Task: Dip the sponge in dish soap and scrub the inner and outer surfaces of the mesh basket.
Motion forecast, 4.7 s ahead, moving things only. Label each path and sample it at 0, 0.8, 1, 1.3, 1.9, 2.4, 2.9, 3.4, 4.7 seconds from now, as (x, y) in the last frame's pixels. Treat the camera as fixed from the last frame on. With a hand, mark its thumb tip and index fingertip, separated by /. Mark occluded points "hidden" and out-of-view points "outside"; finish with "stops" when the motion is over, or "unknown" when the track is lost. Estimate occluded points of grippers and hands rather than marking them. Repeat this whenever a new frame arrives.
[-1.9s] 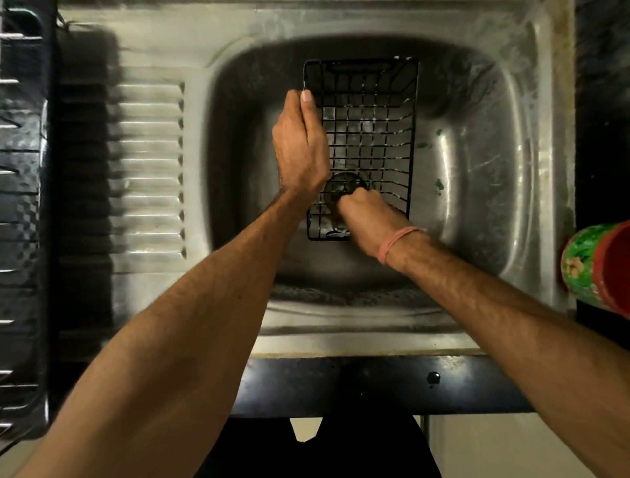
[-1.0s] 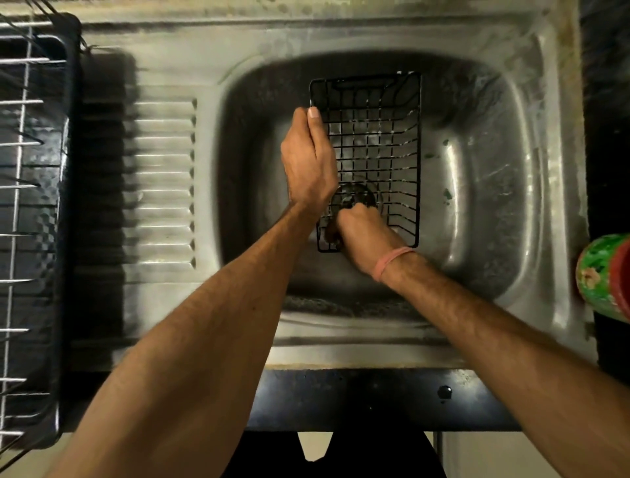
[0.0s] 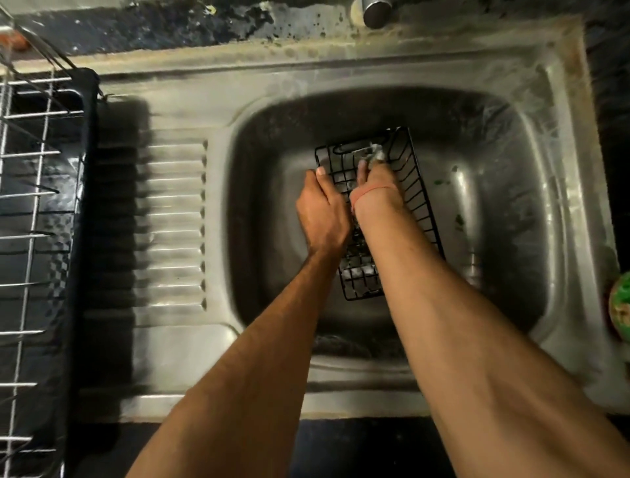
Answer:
small soapy green sponge: (375, 154) (359, 148) (362, 146) (352, 144) (371, 124) (399, 132) (419, 173) (443, 199) (418, 290)
left hand: (318, 172)/(331, 189) (319, 173)/(338, 178) (320, 172)/(338, 177) (319, 172)/(341, 178) (318, 177)/(340, 188) (320, 180)/(337, 191) (346, 227)/(316, 188) (352, 224)/(314, 179) (350, 227)/(317, 182)
right hand: (377, 163)/(366, 168) (354, 156)/(358, 149) (354, 150)/(356, 148) (351, 149)/(355, 146) (367, 129)/(371, 122) (414, 136)/(403, 123) (417, 179)/(419, 166) (441, 205)/(442, 193) (428, 293)/(419, 287)

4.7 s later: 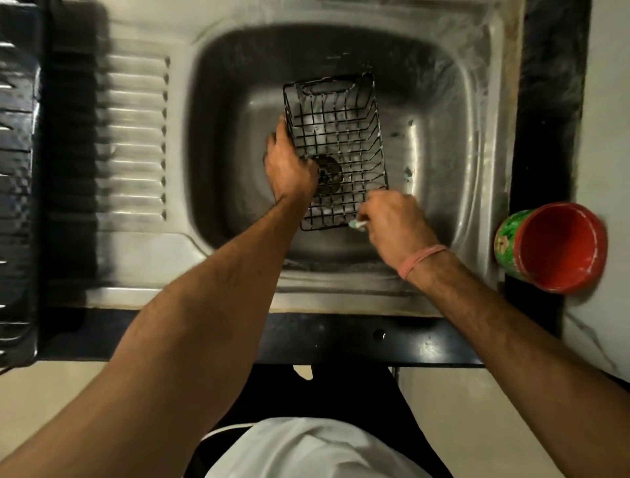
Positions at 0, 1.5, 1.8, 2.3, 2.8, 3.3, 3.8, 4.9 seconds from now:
black wire mesh basket: (336, 150) (340, 150) (335, 149) (334, 141) (343, 138) (340, 145) (336, 130) (347, 130)
small soapy green sponge: (358, 224) hidden (336, 216) (382, 157) (330, 163) (364, 159) (339, 114) (370, 77)
left hand: (309, 167)/(282, 120) (308, 170)/(284, 121) (308, 166)/(284, 125) (316, 136)/(283, 120) (303, 163)/(322, 165) (296, 189)/(310, 152) (325, 179)/(270, 113) (336, 178)/(285, 135)
right hand: (366, 227)/(359, 221) (338, 218)/(333, 207) (340, 220)/(332, 216) (385, 170)/(372, 145) (333, 169)/(328, 148) (361, 170)/(360, 145) (335, 116)/(339, 112) (383, 92)/(378, 66)

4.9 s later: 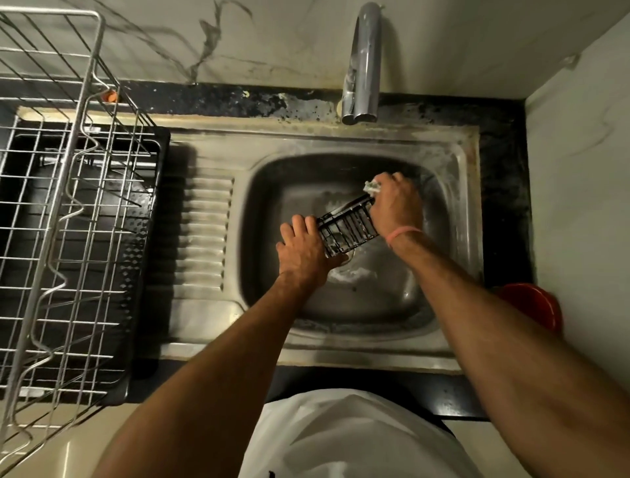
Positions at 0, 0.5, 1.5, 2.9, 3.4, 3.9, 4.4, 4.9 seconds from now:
black wire mesh basket: (356, 224) (359, 220) (361, 220) (343, 228) stops
small soapy green sponge: (372, 188) (386, 191) (385, 184) (355, 214) (360, 206) (362, 196) (362, 230) (347, 246)
left hand: (348, 258)/(310, 226) (349, 259)/(311, 225) (332, 268)/(312, 223) (336, 263)/(296, 237) (339, 260)/(295, 236) (339, 261)/(296, 235) (331, 266)/(305, 243) (339, 263)/(297, 236)
right hand: (382, 198)/(378, 182) (388, 198)/(387, 184) (394, 191)/(386, 178) (361, 217)/(356, 206) (370, 209)/(363, 192) (375, 204)/(365, 188) (368, 239)/(361, 224) (350, 253)/(348, 242)

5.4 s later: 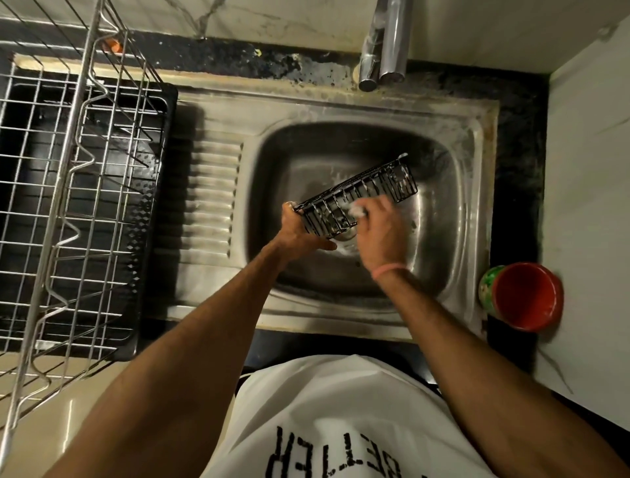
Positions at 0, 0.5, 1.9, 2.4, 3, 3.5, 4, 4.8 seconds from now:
small soapy green sponge: (356, 210) (360, 211) (390, 199) (378, 191) (332, 226) (318, 228) (361, 187) (326, 221)
right hand: (362, 216)/(358, 205) (368, 221)/(362, 204) (390, 208)/(390, 194) (389, 196)/(380, 188) (347, 230)/(336, 219) (327, 239)/(319, 222) (369, 195)/(363, 187) (340, 228)/(327, 219)

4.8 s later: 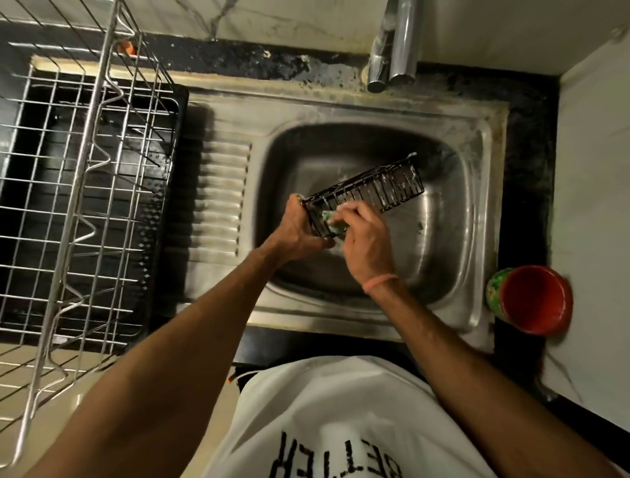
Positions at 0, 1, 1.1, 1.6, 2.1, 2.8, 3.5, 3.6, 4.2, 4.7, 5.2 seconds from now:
black wire mesh basket: (364, 196) (354, 177) (359, 178) (365, 173) (366, 174) (368, 173) (371, 176) stops
small soapy green sponge: (333, 221) (402, 164) (409, 165) (375, 183) (365, 191) (395, 176) (404, 139) (417, 130) (402, 137) (412, 149) (420, 157)
left hand: (334, 244)/(307, 207) (365, 135)/(366, 140) (365, 135)/(351, 153) (353, 120)/(339, 160) (351, 120)/(339, 158) (361, 120)/(340, 160) (355, 128)/(342, 165) stops
right hand: (347, 229)/(334, 219) (401, 167)/(400, 151) (409, 166)/(408, 154) (382, 188)/(373, 180) (370, 195)/(362, 187) (399, 183)/(397, 168) (405, 141)/(402, 134) (415, 129)/(414, 122) (411, 139)/(399, 126) (407, 144)/(409, 135) (416, 157)/(420, 147)

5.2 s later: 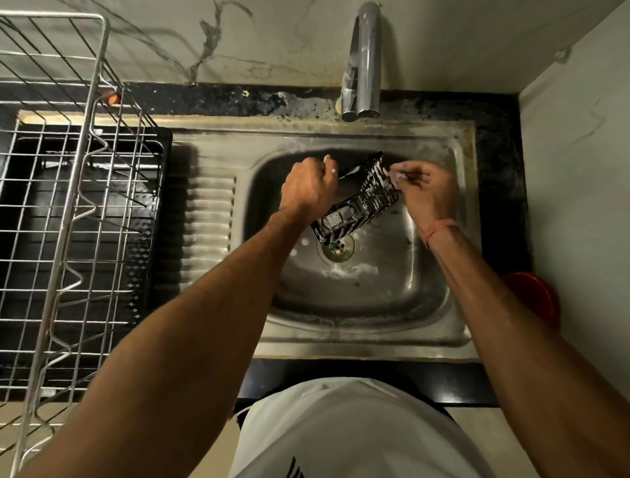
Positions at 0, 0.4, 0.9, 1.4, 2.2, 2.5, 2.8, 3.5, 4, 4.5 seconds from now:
small soapy green sponge: (398, 178) (365, 190) (325, 178) (321, 185) (367, 202) (340, 223) (408, 192) (386, 208) (402, 189) (372, 162)
left hand: (330, 155)/(326, 187) (330, 152)/(325, 184) (295, 158)/(314, 170) (297, 158)/(317, 171) (295, 145)/(314, 166) (299, 147)/(313, 165) (301, 149)/(311, 165) (345, 243)/(315, 201) (354, 225)/(349, 203) (377, 228)/(355, 187)
right hand: (394, 178)/(397, 169) (372, 189)/(365, 178) (336, 180)/(324, 171) (334, 190)/(324, 178) (368, 209)/(365, 195) (344, 226)/(337, 216) (404, 192)/(410, 186) (381, 208)/(384, 200) (398, 191)/(402, 176) (373, 164)/(365, 156)

